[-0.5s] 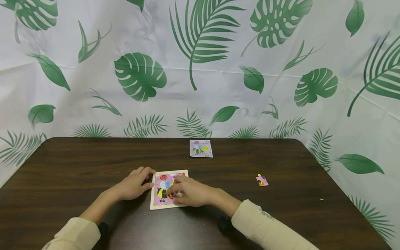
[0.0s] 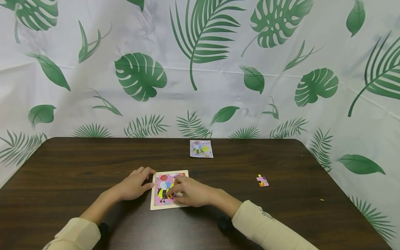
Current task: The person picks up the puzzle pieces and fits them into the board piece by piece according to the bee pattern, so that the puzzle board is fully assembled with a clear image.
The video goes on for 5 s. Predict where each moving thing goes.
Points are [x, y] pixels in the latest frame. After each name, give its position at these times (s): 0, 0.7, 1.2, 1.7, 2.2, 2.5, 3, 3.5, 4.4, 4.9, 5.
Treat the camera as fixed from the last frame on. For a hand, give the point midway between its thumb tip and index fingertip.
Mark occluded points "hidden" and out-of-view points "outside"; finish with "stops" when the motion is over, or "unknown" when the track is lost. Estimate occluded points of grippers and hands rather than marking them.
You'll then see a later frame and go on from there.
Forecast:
right hand: [172, 199] [172, 200] [176, 197] [192, 191] [220, 180] [241, 176] [262, 178] [266, 182] stops

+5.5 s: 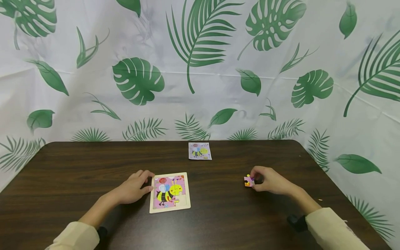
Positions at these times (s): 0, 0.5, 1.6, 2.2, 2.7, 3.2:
pink puzzle piece with orange honey pot: [249, 181] [232, 185] [187, 198] [180, 201] [179, 201] hidden
right hand: [254, 183] [237, 186] [192, 199] [186, 201] [185, 201] unknown

